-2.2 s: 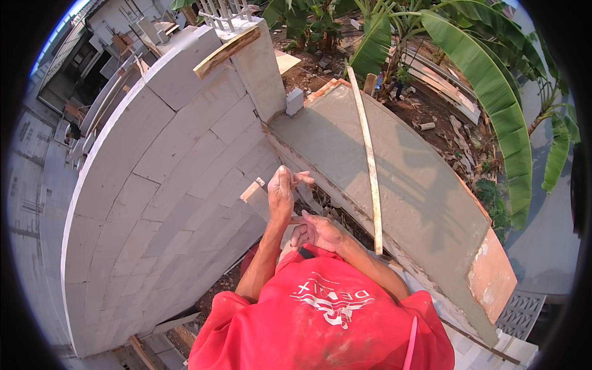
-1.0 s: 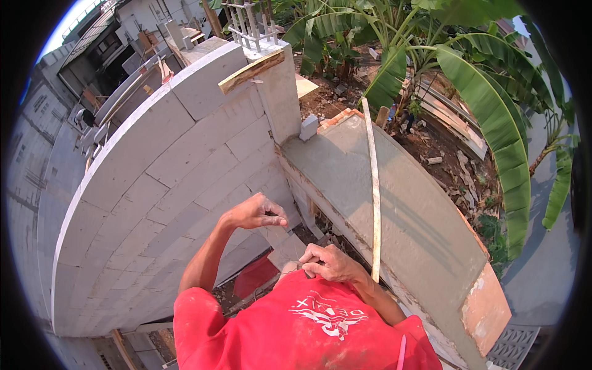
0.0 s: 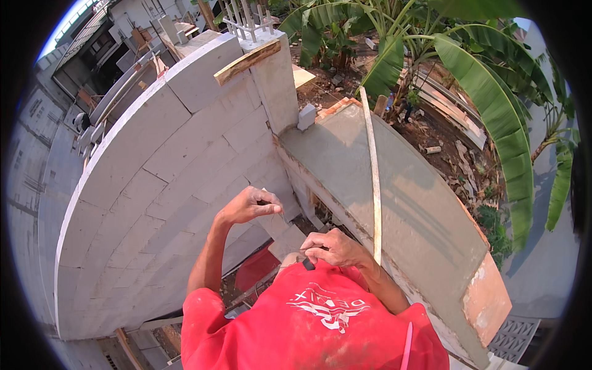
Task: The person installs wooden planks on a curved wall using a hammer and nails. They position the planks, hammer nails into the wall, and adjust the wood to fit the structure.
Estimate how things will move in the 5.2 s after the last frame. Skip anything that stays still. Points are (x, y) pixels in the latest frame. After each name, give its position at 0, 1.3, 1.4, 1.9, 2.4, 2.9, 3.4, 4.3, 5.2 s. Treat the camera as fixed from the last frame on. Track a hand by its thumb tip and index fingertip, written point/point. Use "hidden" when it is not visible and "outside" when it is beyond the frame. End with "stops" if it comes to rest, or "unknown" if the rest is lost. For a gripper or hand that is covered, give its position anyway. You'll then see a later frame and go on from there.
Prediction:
thin tie wire: (294, 231) (318, 205) (317, 204) (318, 213) (322, 217) (319, 217) (314, 215) (309, 218) (309, 221)
left hand: (280, 210)/(279, 212) (285, 204)/(287, 198) (285, 200)/(287, 196) (289, 208)/(293, 199) (313, 199)/(319, 193) (312, 196)/(309, 181) (311, 201)/(314, 198) (301, 185)/(304, 193) (303, 203)/(313, 193)
right hand: (309, 251)/(307, 250) (345, 208)/(341, 208) (345, 209)/(340, 209) (339, 217)/(336, 216) (330, 219)/(329, 217) (327, 218)/(327, 219) (325, 219)/(315, 219) (314, 231)/(311, 219) (319, 231)/(312, 213)

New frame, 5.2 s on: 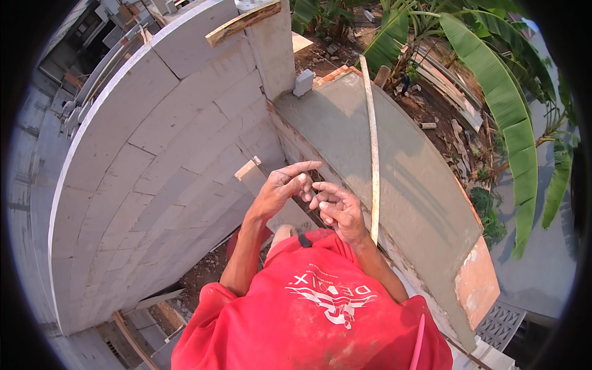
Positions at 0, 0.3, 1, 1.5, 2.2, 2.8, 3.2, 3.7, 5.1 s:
thin tie wire: (312, 194) (312, 192) (312, 200) (326, 192) (310, 196) hidden hidden hidden hidden
left hand: (305, 175)/(316, 163) (305, 164)/(313, 171) (319, 166)/(318, 181) (306, 162)/(307, 190) (297, 160)/(291, 181) (311, 138)/(309, 155) (331, 167)/(341, 165) (324, 172)/(324, 163) (315, 166)/(317, 156)
right hand: (322, 206)/(315, 185) (324, 207)/(317, 187) (318, 211)/(315, 208) (340, 178)/(333, 177) (325, 202)/(317, 195) (319, 195)/(310, 191) (343, 185)/(340, 183) (334, 184)/(331, 186) (334, 185)/(329, 181)

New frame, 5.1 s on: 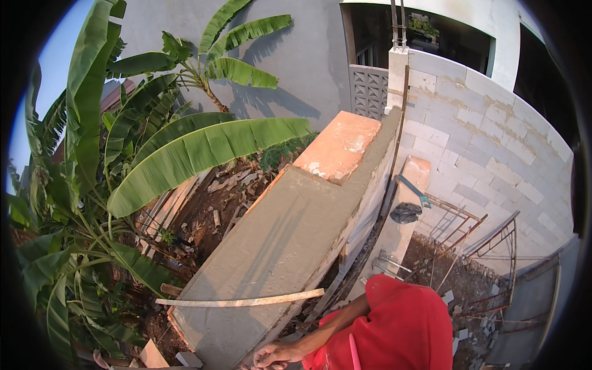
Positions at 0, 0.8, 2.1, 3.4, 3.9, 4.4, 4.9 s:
thin tie wire: hidden (258, 360) (272, 366) outside (274, 364) (276, 368) outside
left hand: outside/(245, 368) (244, 361)/(232, 361) outside outside (265, 369)/outside outside outside
right hand: (259, 366)/(258, 369) (262, 355)/(262, 353) (284, 361)/(275, 361) (281, 357)/(276, 357) (277, 358)/(272, 357) (276, 362)/(273, 362) outside

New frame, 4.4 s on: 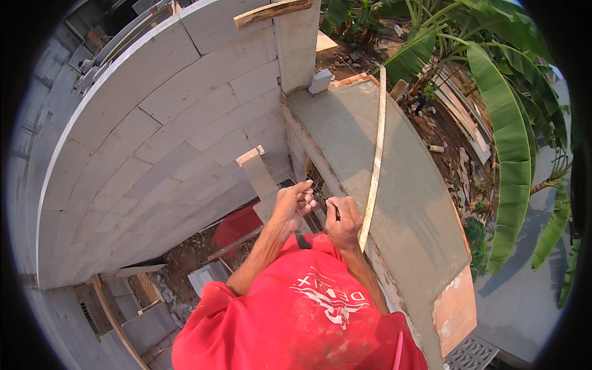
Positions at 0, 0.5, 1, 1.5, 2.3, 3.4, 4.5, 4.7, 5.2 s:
thin tie wire: (321, 198) (314, 194) (314, 193) (326, 196) (330, 190) (333, 223) (332, 229) (332, 232) (338, 228)
left hand: (311, 182)/(306, 189) (300, 176)/(306, 179) (304, 178)/(308, 188) (310, 174)/(315, 175) (317, 205)/(328, 184) (323, 233)/(333, 226) (318, 224)/(323, 230) (319, 226)/(325, 230) (321, 226)/(327, 222)
right hand: (329, 201)/(331, 200) (320, 195)/(323, 186) (320, 189)/(319, 187) (340, 189)/(341, 172) (334, 191)/(339, 182) (347, 207)/(336, 208) (347, 243)/(338, 228) (348, 239)/(339, 223) (363, 233)/(355, 230)

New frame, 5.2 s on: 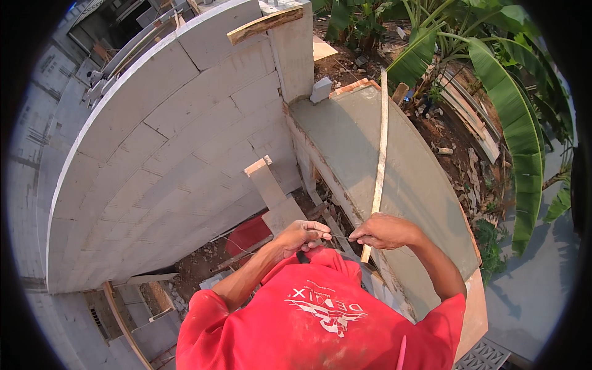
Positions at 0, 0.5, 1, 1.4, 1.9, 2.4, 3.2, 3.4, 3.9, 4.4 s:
thin tie wire: (337, 237) (333, 219) (330, 222) (341, 219) (343, 214) (348, 217) (341, 237) (340, 243) (345, 246) (346, 241)
left hand: (321, 235)/(327, 231) (307, 218)/(317, 210) (315, 221)/(315, 226) (297, 231)/(300, 239) (307, 217)/(325, 218) (332, 226)/(332, 225) (337, 231)/(340, 212) (336, 239)/(334, 222) (342, 244)/(344, 238) (338, 237)/(340, 242)
right hand: (361, 241)/(353, 239) (360, 218)/(353, 216) (357, 221)/(351, 216) (369, 214)/(364, 208) (372, 213)/(367, 207) (377, 220)/(370, 215) (353, 243)/(343, 237) (351, 248)/(342, 243) (351, 250)/(345, 245) (355, 243)/(353, 241)

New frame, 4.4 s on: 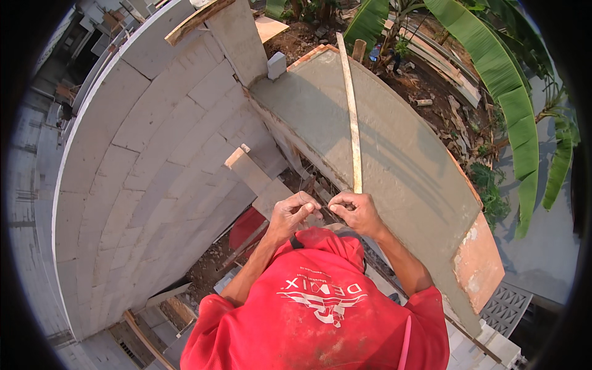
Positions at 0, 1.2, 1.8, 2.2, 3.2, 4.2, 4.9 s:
thin tie wire: (324, 206) (306, 197) (266, 194) (254, 179) (231, 186) (231, 191) (220, 174)
left hand: (313, 205)/(318, 209) (302, 201)/(298, 198) (262, 186)/(271, 189) (239, 185)/(250, 185) (217, 189)/(217, 182) (205, 176)/(220, 172) (220, 191)/(228, 188)
right hand: (334, 207)/(332, 206) (309, 195)/(312, 197) (268, 193)/(264, 190) (261, 171)/(263, 173) (243, 180)/(245, 181) (240, 189)/(245, 186) (224, 171)/(225, 171)

